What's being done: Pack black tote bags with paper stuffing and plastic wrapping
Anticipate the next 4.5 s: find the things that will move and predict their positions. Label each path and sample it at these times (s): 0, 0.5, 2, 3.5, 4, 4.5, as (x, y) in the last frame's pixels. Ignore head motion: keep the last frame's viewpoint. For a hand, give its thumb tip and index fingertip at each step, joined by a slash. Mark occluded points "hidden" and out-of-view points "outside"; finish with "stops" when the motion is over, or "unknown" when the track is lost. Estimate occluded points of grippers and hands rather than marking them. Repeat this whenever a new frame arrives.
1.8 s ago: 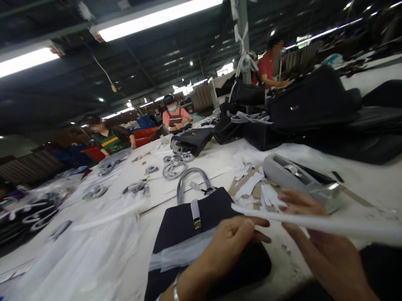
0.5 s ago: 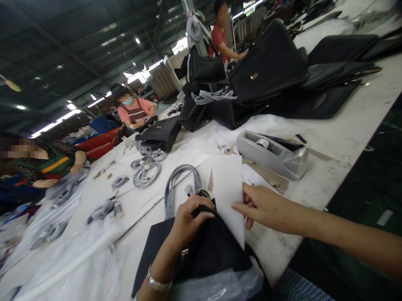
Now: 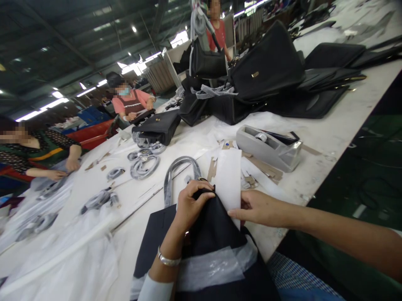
black tote bag with plastic-wrapped handles: (201, 251) (199, 257) (183, 232) hidden hidden (196, 240)
white foam strip: (229, 184) (224, 189) (209, 183) (212, 190) (222, 198) (234, 208)
left hand: (214, 192)/(213, 191) (209, 189)/(208, 189) (196, 181)/(197, 181) unknown
right hand: (229, 215)/(232, 216) (233, 224)/(241, 226) (243, 246)/(246, 248) (215, 205)/(227, 201) unknown

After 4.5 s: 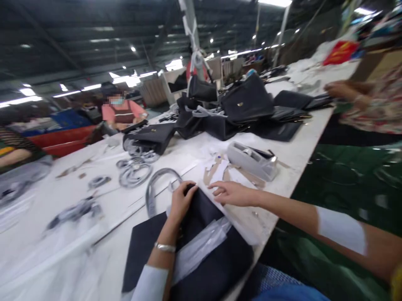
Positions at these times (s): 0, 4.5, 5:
left hand: (195, 185)/(194, 184) (232, 111)/(222, 112) (230, 108)/(230, 109)
right hand: (213, 198)/(208, 193) (282, 109)/(286, 113) (276, 112)/(280, 111)

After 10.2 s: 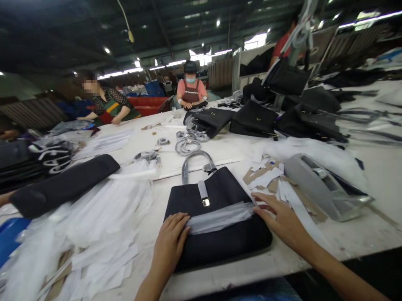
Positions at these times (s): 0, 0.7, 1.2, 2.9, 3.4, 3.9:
black tote bag with plastic-wrapped handles: (217, 217) (210, 217) (217, 211) (213, 199) (211, 221) (211, 220)
white foam strip: (246, 187) (252, 197) (248, 192) (247, 195) (251, 204) (251, 201)
left hand: (188, 227)/(191, 216) (229, 166)/(232, 163) (229, 161)/(231, 165) (234, 164)/(239, 166) (232, 163)/(236, 165) (235, 165)/(239, 167)
right hand: (256, 205)/(252, 194) (241, 181)/(238, 179) (233, 183)/(233, 187) unknown

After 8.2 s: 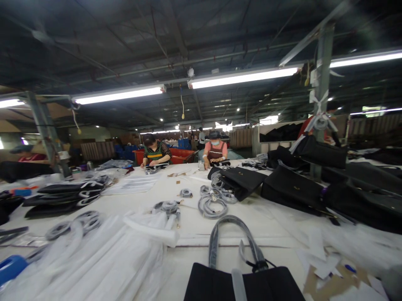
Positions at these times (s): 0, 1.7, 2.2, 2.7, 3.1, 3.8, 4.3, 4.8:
black tote bag with plastic-wrapped handles: (242, 284) (242, 284) (242, 284) (242, 284) (242, 284) outside outside outside
white foam strip: hidden hidden hidden hidden outside (182, 238) (182, 237) (186, 274)

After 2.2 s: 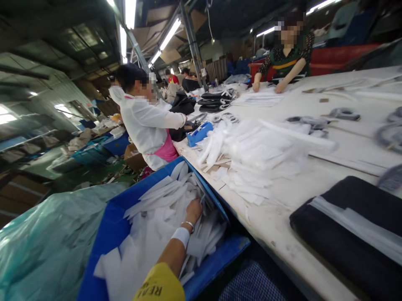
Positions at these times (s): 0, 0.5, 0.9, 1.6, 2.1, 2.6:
black tote bag with plastic-wrapped handles: (355, 238) (355, 238) (355, 238) outside outside outside
white foam strip: hidden (228, 220) (392, 209) (365, 146) (353, 148) (346, 178)
left hand: (205, 202)/(202, 201) (200, 185)/(194, 167) (311, 189)/(296, 172) (329, 192)/(330, 190) (348, 212)/(356, 203) (337, 196)/(340, 196)

